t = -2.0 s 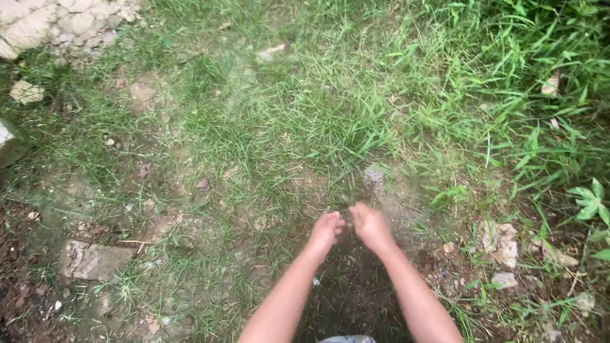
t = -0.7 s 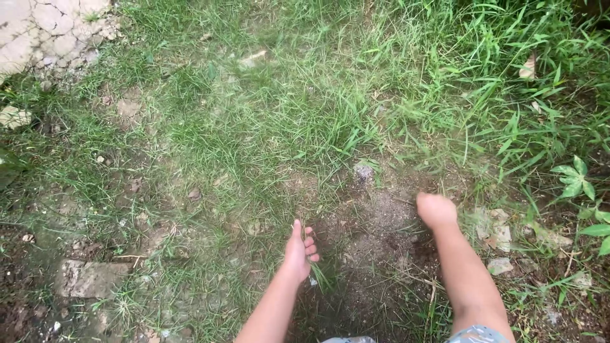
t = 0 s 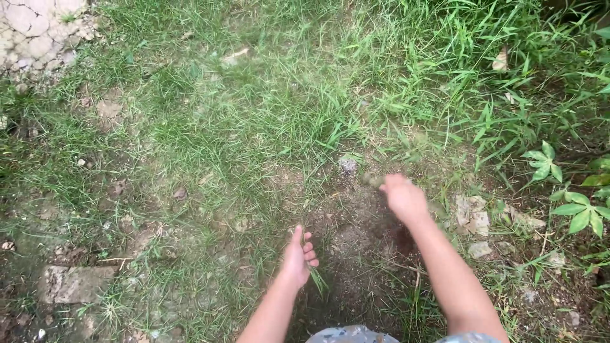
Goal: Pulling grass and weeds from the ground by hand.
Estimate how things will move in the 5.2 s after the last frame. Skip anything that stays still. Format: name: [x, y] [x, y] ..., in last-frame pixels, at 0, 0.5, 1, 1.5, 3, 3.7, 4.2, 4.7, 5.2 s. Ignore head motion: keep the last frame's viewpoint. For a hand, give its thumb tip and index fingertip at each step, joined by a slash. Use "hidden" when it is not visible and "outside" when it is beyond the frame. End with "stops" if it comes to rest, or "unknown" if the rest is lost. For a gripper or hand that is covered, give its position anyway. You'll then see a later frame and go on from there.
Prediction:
bunch of green grass blades: [313, 271] [300, 270] [297, 266] [290, 273] [284, 248] outside outside outside outside
thin wispy grass tuft: hidden hidden hidden hidden hidden [437, 138] [428, 156] [412, 184] [303, 235]
left hand: [298, 227]/[309, 236] [286, 228]/[297, 236] [283, 228]/[295, 236] [275, 230]/[285, 237] [283, 237]/[292, 238] [132, 325]/[135, 322] outside outside outside
right hand: [382, 187]/[393, 188] [431, 181]/[436, 179] [426, 188]/[426, 187] [452, 168]/[457, 162] [300, 263]/[295, 251] [421, 153]/[417, 137] [431, 164]/[432, 165] [420, 193]/[423, 198] [324, 240]/[329, 242]

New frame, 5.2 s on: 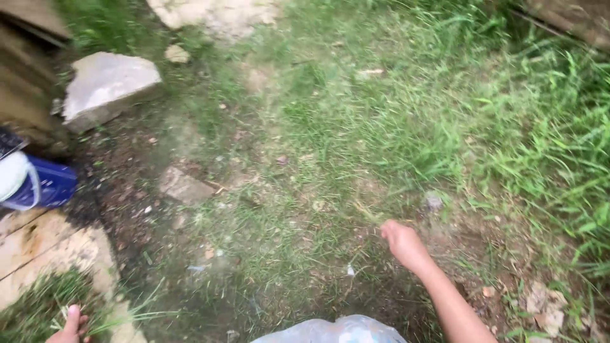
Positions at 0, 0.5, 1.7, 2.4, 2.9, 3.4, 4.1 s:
bunch of green grass blades: [103, 322] outside hidden hidden hidden hidden hidden
thin wispy grass tuft: [370, 215] [314, 211] [112, 297] hidden hidden hidden hidden
left hand: [76, 298]/[89, 305] outside [140, 278]/[161, 269] outside [168, 291]/[170, 272] outside outside
right hand: [385, 229]/[388, 233] [331, 220]/[337, 223] [136, 313]/[130, 296] [231, 254]/[229, 238] [244, 251]/[243, 237] [262, 238]/[262, 224] [268, 239]/[269, 225]

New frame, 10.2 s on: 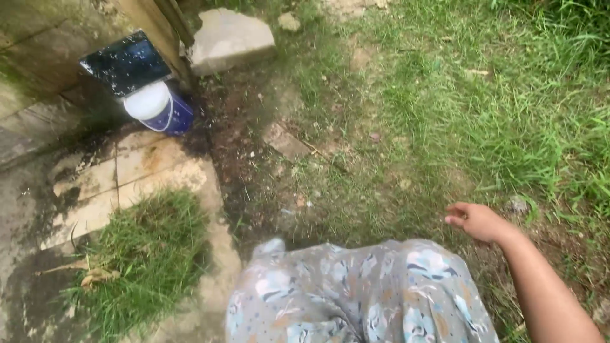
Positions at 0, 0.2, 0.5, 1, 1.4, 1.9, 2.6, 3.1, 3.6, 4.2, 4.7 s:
small clump of grass and weeds: hidden hidden hidden hidden [326, 127] [310, 104] [332, 107] [347, 150] [340, 150] [340, 152] [348, 135]
right hand: [445, 220]/[446, 210] [411, 196]/[412, 186] [345, 167]/[341, 164] [321, 128]/[318, 122] [325, 135]/[326, 137] [319, 112]/[311, 105] [334, 106]/[339, 111] [348, 146]/[351, 146] [352, 142]/[348, 143] [331, 154]/[346, 154] [354, 137]/[354, 137]

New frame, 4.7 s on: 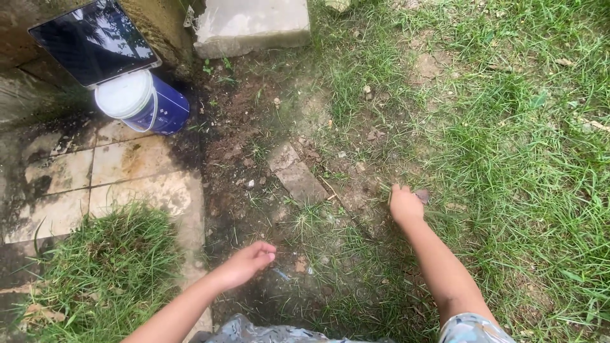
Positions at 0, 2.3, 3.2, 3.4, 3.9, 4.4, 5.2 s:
few short grass strands: hidden hidden [404, 251] [400, 251] [381, 239] [351, 242] [359, 245]
left hand: [273, 257]/[274, 252] [83, 272]/[46, 286] [360, 256]/[359, 246] [374, 256]/[374, 248] [387, 242]/[397, 248] [355, 239]/[361, 242] [363, 242]/[370, 247]
right hand: [397, 195]/[397, 193] [395, 235]/[402, 232] [394, 259]/[411, 254] [404, 258]/[408, 255] [384, 239]/[388, 247] [474, 249]/[498, 227] [502, 254]/[504, 262]

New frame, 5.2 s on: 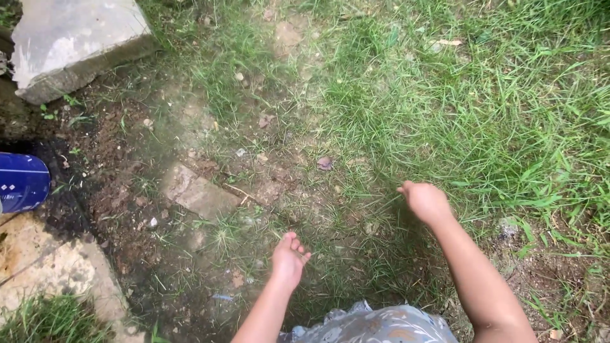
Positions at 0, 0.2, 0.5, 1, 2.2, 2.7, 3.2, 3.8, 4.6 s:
few short grass strands: [285, 239] [289, 240] [286, 245] [287, 247] [241, 247] hidden hidden hidden hidden
left hand: [288, 234]/[295, 236] [294, 237]/[300, 237] [290, 241]/[298, 242] [291, 245]/[297, 245] [238, 245]/[240, 250] unknown
right hand: [402, 191]/[407, 197] [387, 210]/[413, 208] [398, 212]/[404, 216] [384, 241]/[411, 239] [355, 230]/[356, 203] [392, 211]/[394, 210] [346, 191]/[344, 177] [371, 166]/[371, 170] [381, 149]/[381, 149]

